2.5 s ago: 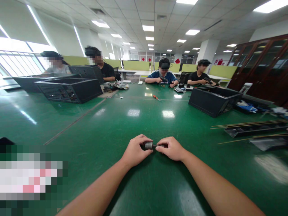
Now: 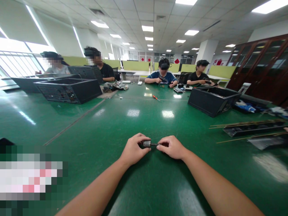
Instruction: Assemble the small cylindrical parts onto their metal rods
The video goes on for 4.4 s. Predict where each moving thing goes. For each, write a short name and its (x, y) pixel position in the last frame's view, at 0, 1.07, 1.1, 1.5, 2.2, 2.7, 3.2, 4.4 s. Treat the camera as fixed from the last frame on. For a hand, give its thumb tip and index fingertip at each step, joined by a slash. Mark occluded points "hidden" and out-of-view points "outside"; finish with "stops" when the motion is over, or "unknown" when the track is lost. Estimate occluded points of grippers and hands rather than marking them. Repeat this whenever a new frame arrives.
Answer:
metal rotor with shaft: (148, 144) (146, 143) (146, 143) (140, 135) (89, 169) (90, 176) stops
small dark cylindrical sleeve: (159, 145) (161, 145) (161, 144) (160, 146) (158, 146) (150, 164) (142, 167) (80, 162)
left hand: (149, 149)/(151, 142) (147, 147)/(150, 140) (147, 147)/(149, 140) (144, 138)/(142, 135) (98, 174)/(95, 167) (141, 181)/(141, 164) (142, 170)/(141, 166) (86, 165)/(84, 159)
right hand: (158, 148)/(157, 150) (160, 147)/(159, 149) (160, 147)/(159, 149) (159, 149)/(158, 149) (157, 150)/(156, 149) (154, 164)/(147, 168) (154, 178)/(147, 179) (154, 172)/(145, 166)

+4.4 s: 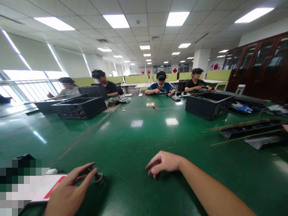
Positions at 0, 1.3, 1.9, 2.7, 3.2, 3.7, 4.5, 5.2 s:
metal rotor with shaft: (99, 179) (109, 171) (149, 153) stops
small dark cylindrical sleeve: (91, 169) hidden (154, 152) stops
left hand: (96, 170)/(94, 166) (113, 178)/(113, 167) (153, 158)/(156, 152) (154, 159)/(155, 152) (154, 158)/(155, 152) (153, 158)/(154, 152) (152, 157)/(154, 149) (153, 157)/(154, 150)
right hand: (152, 174)/(146, 170) (152, 174)/(146, 168) (155, 159)/(156, 151) (154, 155)/(154, 156) stops

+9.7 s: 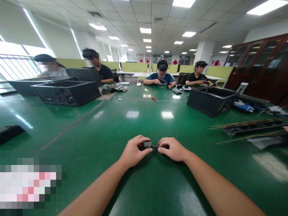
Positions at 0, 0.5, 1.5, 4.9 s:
metal rotor with shaft: (148, 145) (147, 144) (156, 146) (86, 182)
left hand: (151, 149)/(152, 142) (150, 149)/(151, 142) (154, 148)/(160, 147) unknown
right hand: (159, 150)/(159, 152) (159, 150)/(159, 152) (158, 139)/(154, 142) (160, 175)/(148, 164)

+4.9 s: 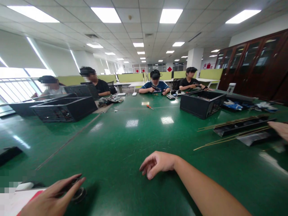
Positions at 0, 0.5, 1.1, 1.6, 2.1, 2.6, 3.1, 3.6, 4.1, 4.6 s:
metal rotor with shaft: (79, 194) (79, 194) (115, 175) (140, 156) (137, 157) (138, 155) stops
right hand: (150, 183)/(140, 172) (149, 182)/(140, 172) (147, 173)/(141, 157) (146, 166)/(145, 154) (147, 158)/(146, 159) (146, 157)/(146, 159) (147, 155)/(147, 155) stops

